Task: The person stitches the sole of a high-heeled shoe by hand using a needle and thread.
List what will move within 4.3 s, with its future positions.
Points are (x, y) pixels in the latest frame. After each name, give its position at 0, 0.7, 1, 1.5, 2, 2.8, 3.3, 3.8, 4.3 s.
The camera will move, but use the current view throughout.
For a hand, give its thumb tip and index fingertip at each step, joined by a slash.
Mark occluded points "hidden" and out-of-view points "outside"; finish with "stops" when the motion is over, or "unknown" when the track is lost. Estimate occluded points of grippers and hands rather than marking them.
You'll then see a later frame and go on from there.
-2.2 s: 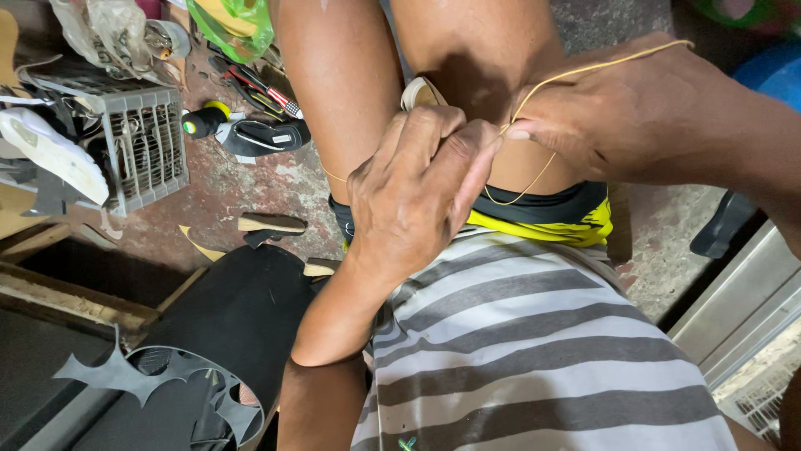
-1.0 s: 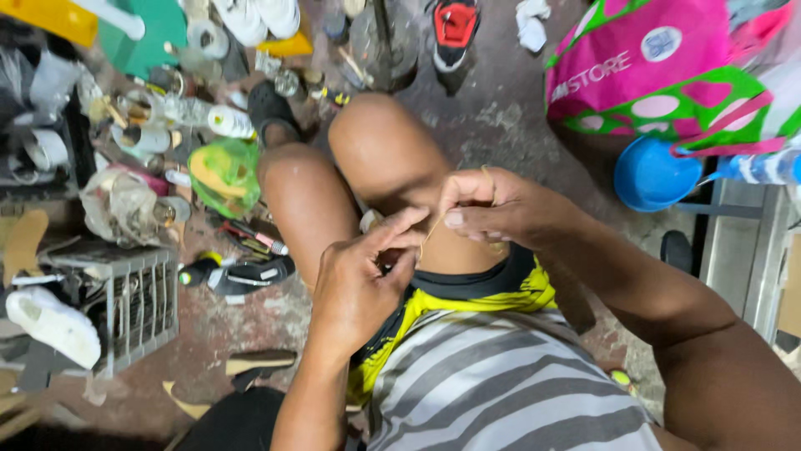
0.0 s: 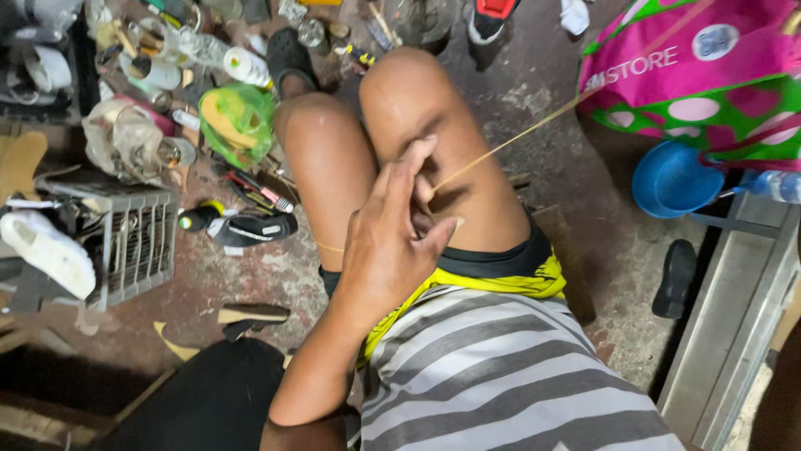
cream and gold high-heeled shoe: (422, 194) (422, 194) (422, 194) (422, 194) (422, 194) (413, 186) (437, 175) (435, 176) (418, 181)
stitching awl with brass handle: hidden hidden hidden (498, 198) (487, 190) (470, 190) (501, 161) (488, 176) (503, 171)
yellow thread: (507, 144) (545, 188) (487, 202) (491, 191) (464, 189) (371, 223) (427, 198) (474, 173) (460, 172)
left hand: (454, 226)/(426, 136) (455, 213)/(425, 131) (459, 224)/(429, 142) (459, 215)/(426, 133) (391, 219)/(375, 171) (317, 244)/(300, 280) (425, 207)/(416, 192) (424, 197)/(412, 220) (418, 198)/(416, 217)
right hand: (686, 25)/(699, 24) (610, 144)/(588, 152) (735, 98)/(742, 75) (509, 202)/(504, 174) (475, 220)/(458, 167) (429, 214)/(423, 167) (463, 192)/(458, 145) (453, 205)/(440, 155) (467, 233)/(463, 144)

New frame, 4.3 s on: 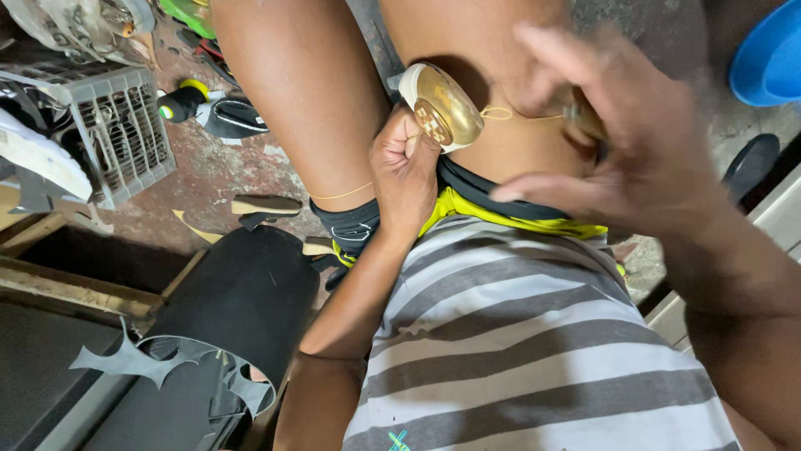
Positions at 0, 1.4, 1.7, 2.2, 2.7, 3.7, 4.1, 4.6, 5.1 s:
cream and gold high-heeled shoe: (438, 104) (434, 120) (446, 114) (416, 114) (393, 95) (402, 81) (428, 66) (429, 63) (433, 58)
stitching awl with brass handle: (578, 115) (585, 74) (591, 18) (626, 66) (437, 167) (421, 144) (488, 123) (498, 115) (498, 110)
yellow thread: (503, 114) (529, 125) (531, 126) (509, 96) (502, 154) stops
left hand: (439, 125)/(435, 150) (452, 134)/(447, 130) (452, 138)/(431, 160) (383, 115)/(407, 84) (340, 124)/(386, 54) (375, 129)/(395, 55) (464, 140)/(447, 71) (488, 139)/(457, 87) (490, 133)/(461, 85)
right hand: (502, 207)/(515, 60) (556, 97)/(560, 128) (567, 33)/(568, 88) (673, 40)/(587, 50) (469, 167)/(442, 151) (466, 163)/(418, 136) (559, 150)/(500, 105) (560, 150)/(514, 114) (551, 145)/(507, 105)

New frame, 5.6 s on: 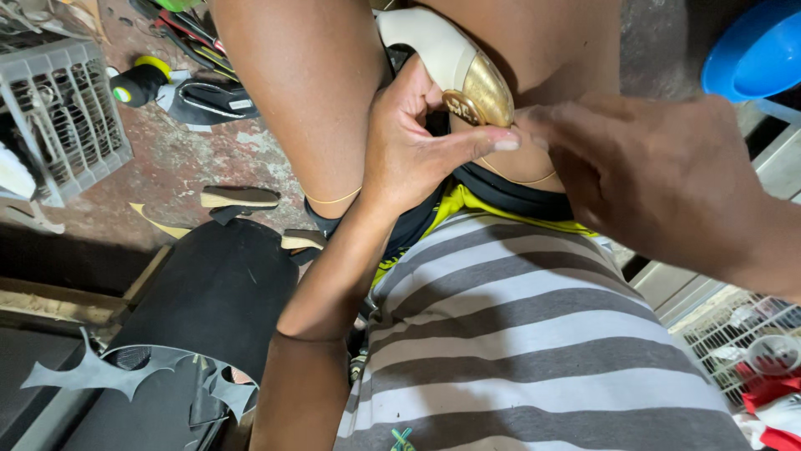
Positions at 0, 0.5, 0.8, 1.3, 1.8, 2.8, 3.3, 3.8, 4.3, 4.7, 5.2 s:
cream and gold high-heeled shoe: (451, 65) (467, 69) (509, 57) (510, 53) (499, 50) (437, 99) (437, 98) (434, 98) (449, 88) stops
stitching awl with brass handle: (534, 124) (550, 125) (646, 84) (661, 59) (649, 63) (559, 140) hidden hidden hidden (552, 135) (562, 118)
yellow thread: (526, 182) (524, 197) (404, 144) (442, 168) (443, 155) (514, 201) (513, 203) (511, 201) (513, 196) (510, 205) (510, 203)
left hand: (510, 140)/(480, 93) (494, 120)/(481, 98) (274, 190)/(283, 192) (427, 184)/(402, 158) (363, 150)/(382, 129) (464, 126)/(466, 142) (458, 126)/(457, 146) (459, 121)/(452, 149) (456, 125)/(449, 151) (469, 127)/(468, 142) (467, 121)/(470, 133)
right hand: (570, 157)/(531, 118) (577, 150)/(569, 120) (641, 99)/(642, 79) (666, 65)/(661, 45) (653, 67)/(637, 44) (592, 170)/(573, 142) (591, 153)/(576, 134) (583, 153)/(563, 120) (591, 161)/(566, 124) (559, 157)/(589, 126) (557, 149)/(609, 95)

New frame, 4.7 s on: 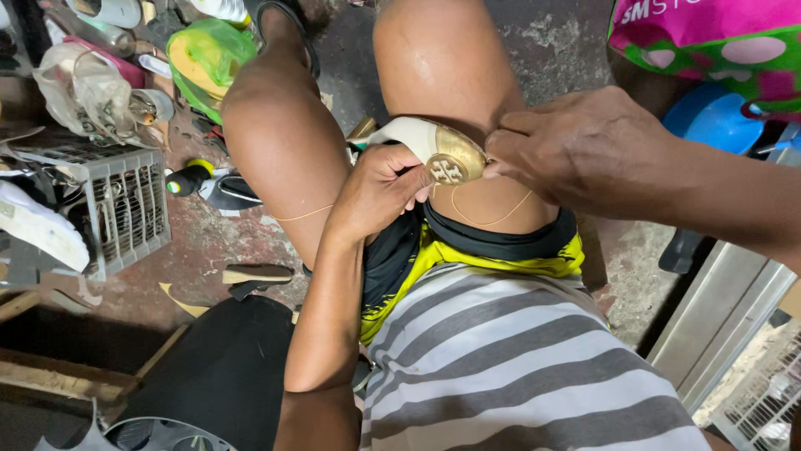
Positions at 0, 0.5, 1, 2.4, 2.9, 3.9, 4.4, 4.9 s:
cream and gold high-heeled shoe: (428, 145) (424, 144) (417, 140) (386, 175) stops
stitching awl with brass handle: (492, 160) (500, 150) (478, 156) (449, 180) hidden hidden hidden hidden
yellow thread: (473, 220) (474, 218) (472, 216) (458, 215) (456, 221) (452, 231) (317, 251) (529, 194)
left hand: (438, 167)/(440, 179) (435, 162)/(440, 173) (427, 160)/(436, 163) (439, 200)/(431, 185) (434, 206)/(425, 196) (438, 240)/(445, 173) (438, 255)/(415, 157) (442, 241)/(407, 144)
right hand: (499, 175)/(518, 152) (499, 171)/(532, 131) (496, 173)/(521, 131) (474, 181)/(485, 163) (470, 214)/(466, 203) (477, 231)/(484, 225) (439, 236)/(439, 221) unknown

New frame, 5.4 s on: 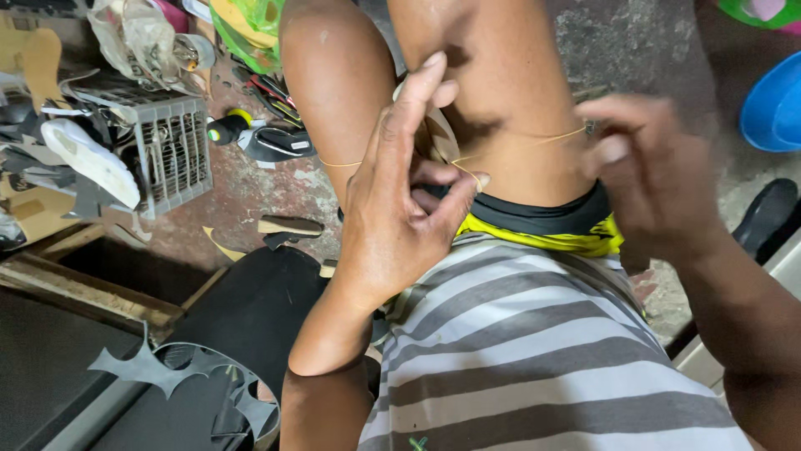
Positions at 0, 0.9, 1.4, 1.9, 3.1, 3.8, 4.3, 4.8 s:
cream and gold high-heeled shoe: (433, 128) (434, 106) (451, 103) (484, 94) (443, 93) (448, 108) (458, 111) (442, 98)
stitching awl with brass handle: (592, 128) (515, 124) (536, 116) (575, 100) (511, 97) (593, 37) (564, 25) (539, 79)
yellow thread: (526, 143) (413, 144) (359, 148) (557, 100) (489, 102) (520, 89) (523, 110) (516, 52)
left hand: (474, 180)/(426, 62) (410, 159)/(390, 158) (255, 153)/(258, 185) (466, 129)/(450, 144) (431, 127)/(418, 126) (451, 129)/(450, 115) (468, 143)/(461, 154) (426, 127)/(437, 105)
right hand: (630, 137)/(613, 106) (453, 159)/(451, 89) (474, 148)/(468, 82) (511, 139)/(509, 70) (454, 126)/(473, 86) (550, 56)/(556, 76) (544, 32)/(543, 70) (528, 59)/(531, 80)

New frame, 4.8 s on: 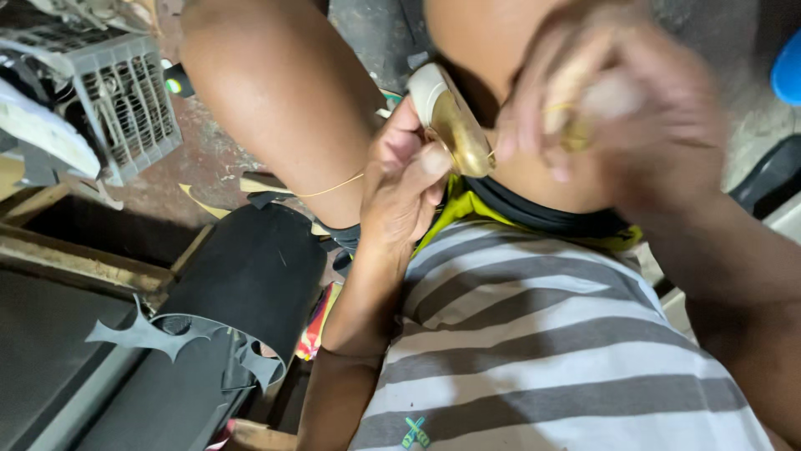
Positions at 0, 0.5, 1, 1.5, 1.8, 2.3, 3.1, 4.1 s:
cream and gold high-heeled shoe: (448, 120) (399, 119) (408, 133) (407, 131) (408, 120) (445, 78) (453, 71) (465, 84)
stitching awl with brass handle: (578, 128) (485, 185) (409, 232) (419, 225) (457, 193) (517, 144) (527, 139) hidden
yellow thread: (551, 110) (484, 178) (596, 185) stops
left hand: (429, 147)/(442, 107) (357, 176)/(390, 85) (375, 204)/(403, 95) (382, 204)/(404, 94) (422, 192)/(410, 84) (500, 158)/(477, 104) (506, 153)/(476, 92) (509, 137)/(478, 74)
right hand: (565, 104)/(566, 123) (568, 183)/(546, 162) (458, 238)/(411, 227) (479, 243)/(424, 223) (531, 227)/(471, 193) (574, 167)/(524, 135) (564, 162)/(527, 132) (522, 139)/(534, 133)

